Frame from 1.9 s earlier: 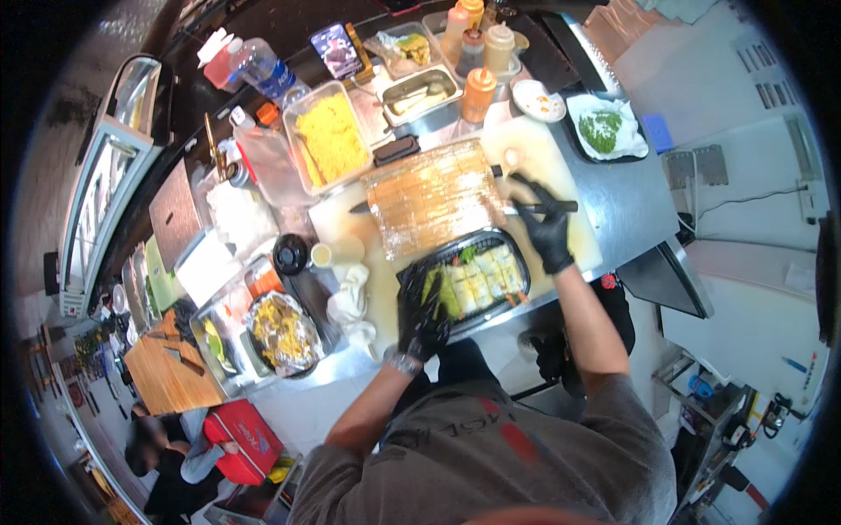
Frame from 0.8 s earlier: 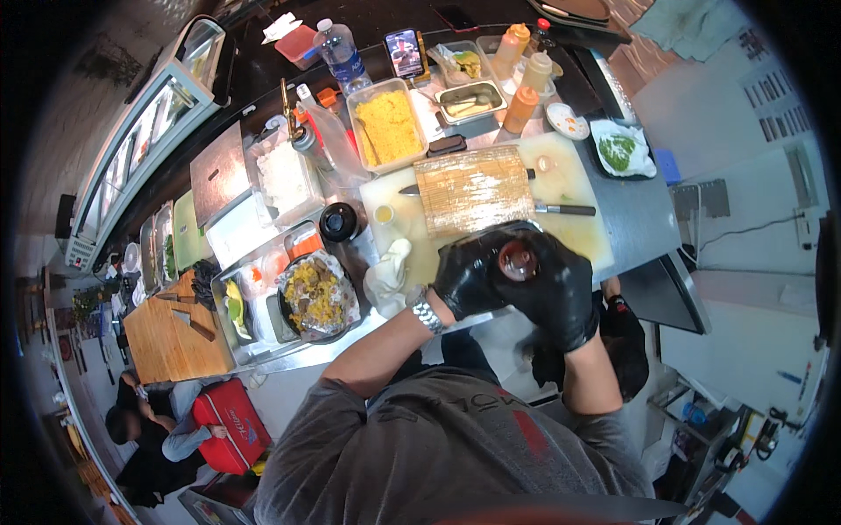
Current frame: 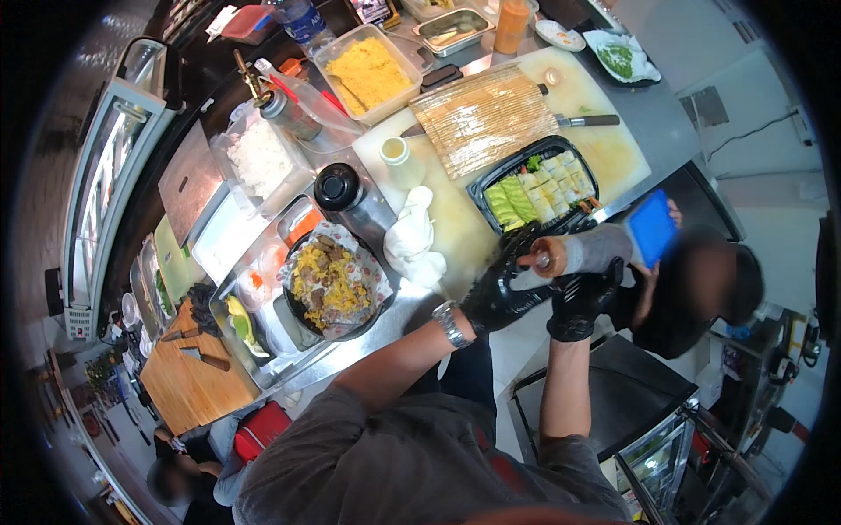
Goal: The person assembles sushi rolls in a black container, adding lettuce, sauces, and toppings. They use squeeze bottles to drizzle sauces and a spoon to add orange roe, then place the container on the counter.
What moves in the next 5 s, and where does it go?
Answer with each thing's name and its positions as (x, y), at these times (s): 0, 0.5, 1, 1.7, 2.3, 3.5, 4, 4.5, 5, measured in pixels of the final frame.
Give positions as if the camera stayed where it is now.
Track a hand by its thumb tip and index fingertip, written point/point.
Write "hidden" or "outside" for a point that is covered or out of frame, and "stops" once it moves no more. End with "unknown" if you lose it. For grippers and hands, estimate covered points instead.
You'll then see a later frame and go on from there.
brown sauce squeeze bottle: (582, 251) (595, 202) (584, 185) (564, 190) (563, 186) (561, 185) (567, 182) (574, 179) (580, 201)
left hand: (548, 283)/(542, 236) (488, 267)/(490, 257) (482, 268)/(485, 261) (486, 272)/(489, 261) (488, 274)/(490, 264) stops
right hand: (618, 259)/(598, 234) (629, 215)/(616, 196) (617, 197)/(607, 181) (598, 199)/(592, 185) (595, 198)/(594, 185) (583, 199)/(596, 182) (589, 194)/(604, 178) (595, 191)/(610, 175) (599, 214)/(619, 197)

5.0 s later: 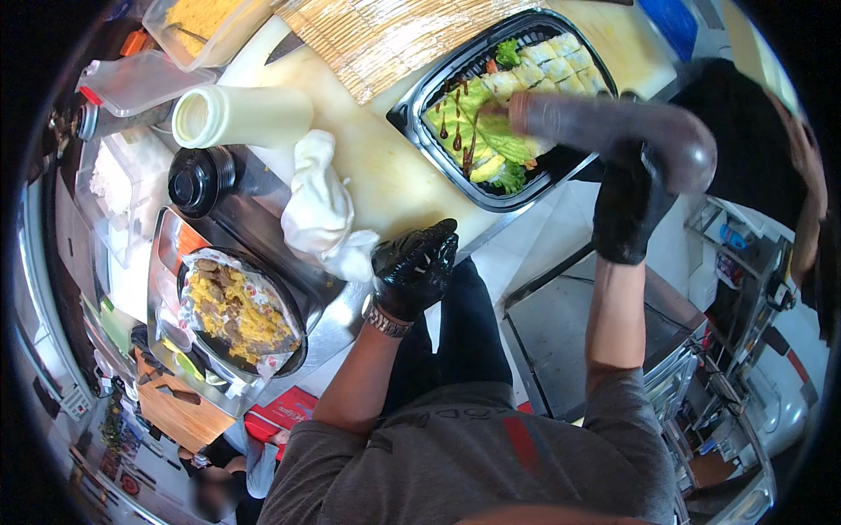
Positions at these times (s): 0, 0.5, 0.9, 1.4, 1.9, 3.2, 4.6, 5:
brown sauce squeeze bottle: (611, 127) (611, 168) (621, 133) (637, 96) (645, 101) (665, 75) (668, 151) (680, 115)
left hand: (446, 241)/(446, 231) (444, 240)/(447, 226) (444, 241)/(446, 226) (444, 243)/(442, 228) (437, 243)/(439, 228) (430, 245)/(432, 234) (422, 250)/(425, 244) (422, 239)/(428, 234)
right hand: (633, 146)/(659, 119) (628, 191)/(659, 159) (631, 147)/(654, 128) (655, 117)/(666, 103) (661, 120)/(671, 104) (668, 91)/(682, 77) (680, 155)/(696, 138) (695, 136)/(704, 121)

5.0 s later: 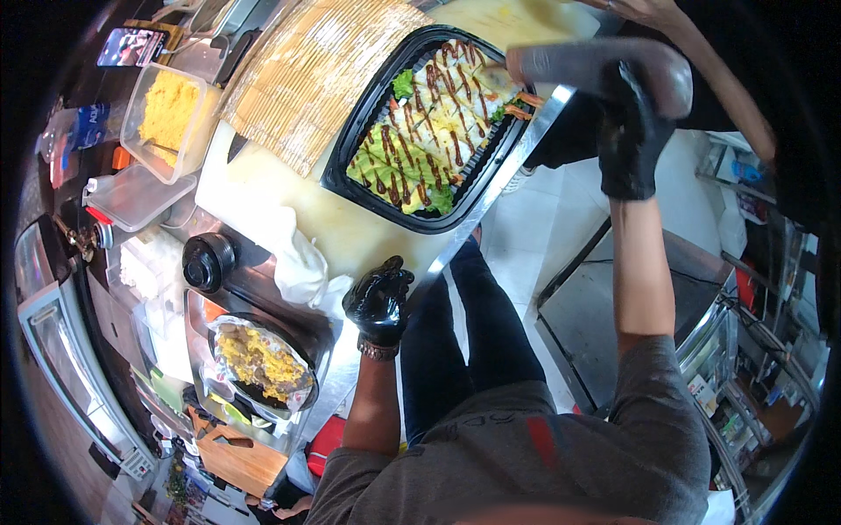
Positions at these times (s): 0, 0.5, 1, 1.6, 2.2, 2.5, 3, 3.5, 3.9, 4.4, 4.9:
brown sauce squeeze bottle: (598, 67) (613, 75) (619, 94) (644, 127) hidden hidden outside hidden hidden hidden hidden
translucent nozzle cap: hidden hidden hidden hidden outside outside outside outside outside (735, 260) (724, 280)
left hand: (393, 272)/(401, 265) (393, 275)/(398, 270) (389, 274)/(393, 271) (390, 276)/(390, 264) outside unknown
right hand: (624, 82)/(632, 60) (635, 90)/(640, 70) (644, 103)/(650, 83) (667, 146)/(660, 129) (612, 70)/(481, 77) (636, 152)/(575, 154) (669, 181)/(631, 173) (685, 198)/(656, 186) (698, 220)/(670, 205) (690, 240)/(674, 199) (681, 262)/(670, 226)

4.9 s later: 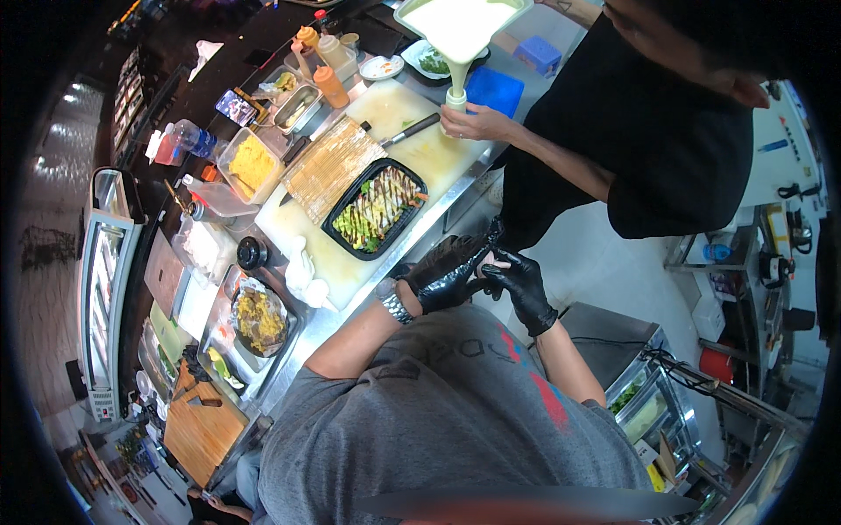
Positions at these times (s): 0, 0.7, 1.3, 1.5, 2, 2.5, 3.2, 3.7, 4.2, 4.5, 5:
translucent nozzle cap: (493, 264) (505, 259) (505, 260) (505, 260) (507, 260) (510, 258) (513, 257) (516, 256) (512, 261) stops
left hand: (484, 281)/(496, 248) (465, 274)/(460, 219) (460, 272)/(459, 222) (459, 274)/(459, 223) (457, 270)/(454, 218) (450, 270)/(449, 218) (452, 267)/(449, 216) (455, 267)/(452, 217) (451, 266)/(447, 220) stops
right hand: (487, 270)/(483, 252) (512, 256)/(504, 261) (513, 257)/(504, 262) (512, 257)/(505, 256) (515, 255)/(511, 268) (518, 253)/(512, 264) (521, 252)/(512, 257) (522, 252)/(513, 258) (519, 254)/(509, 261) stops

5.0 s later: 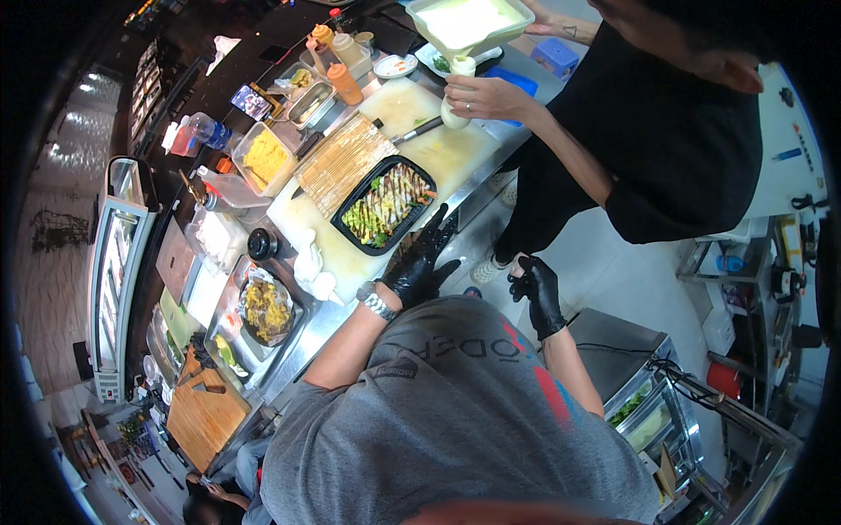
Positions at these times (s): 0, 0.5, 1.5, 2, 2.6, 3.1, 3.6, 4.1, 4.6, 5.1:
white mayonnaise squeeze bottle: (459, 93) (459, 93) (459, 93) (459, 93) (459, 93) (459, 93) (416, 106) (444, 107) (448, 117) (450, 130)
translucent nozzle cap: (518, 265) (521, 269) (529, 274) (524, 274) (509, 271) (511, 186) (493, 124) hidden hidden hidden
left hand: (452, 262)/(454, 219) (445, 38)/(400, 4) (482, 46)/(471, 10) (393, 18)/outside (385, 6)/outside (452, 132)/(421, 95) (469, 139)/(432, 108) (470, 141)/(431, 104) (445, 120)/(438, 96) (327, 239)/(308, 215)
right hand: (526, 259)/(516, 266) (527, 260)/(516, 266) (537, 268)/(525, 273) (533, 267)/(520, 270) (520, 265)/(506, 267) (522, 181)/(509, 179) (504, 117)/(496, 119) (487, 120)/(481, 121) (490, 124)/(485, 121) (505, 115)/(497, 113)

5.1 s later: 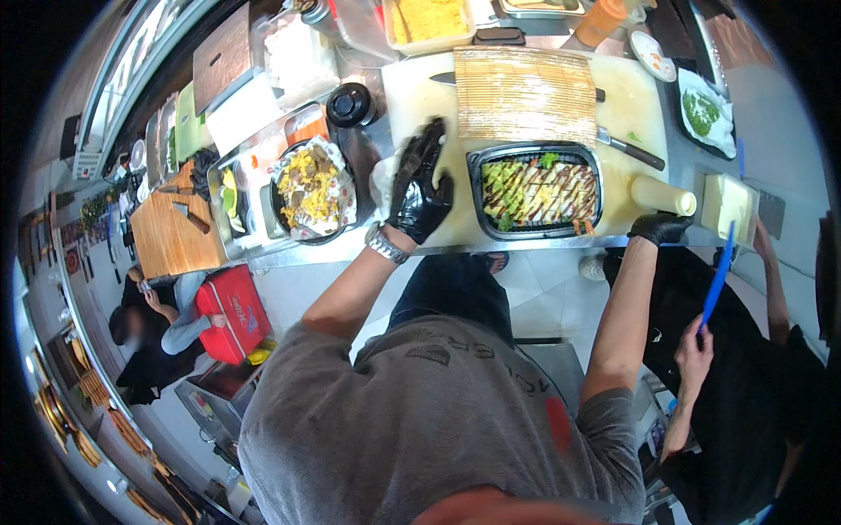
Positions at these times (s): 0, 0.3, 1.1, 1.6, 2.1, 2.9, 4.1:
white mayonnaise squeeze bottle: (661, 196) (661, 196) (661, 196) (672, 194) (668, 203) (669, 296) (401, 288)
translucent nozzle cap: hidden hidden (688, 199) (686, 202) (682, 207) (692, 315) (366, 340)
left hand: (453, 176)/(452, 129) (421, 200)/(421, 166) (425, 230)/(412, 209) (672, 228)/(683, 171) (688, 232)/(690, 217) (662, 336)/(683, 305) (404, 358)/(426, 346)
right hand: (692, 213)/(687, 200) (691, 231)/(683, 225) (686, 209)/(689, 179) (685, 215)/(685, 184) (692, 221)/(703, 205) (667, 327)/(693, 299) (329, 328)/(370, 310)

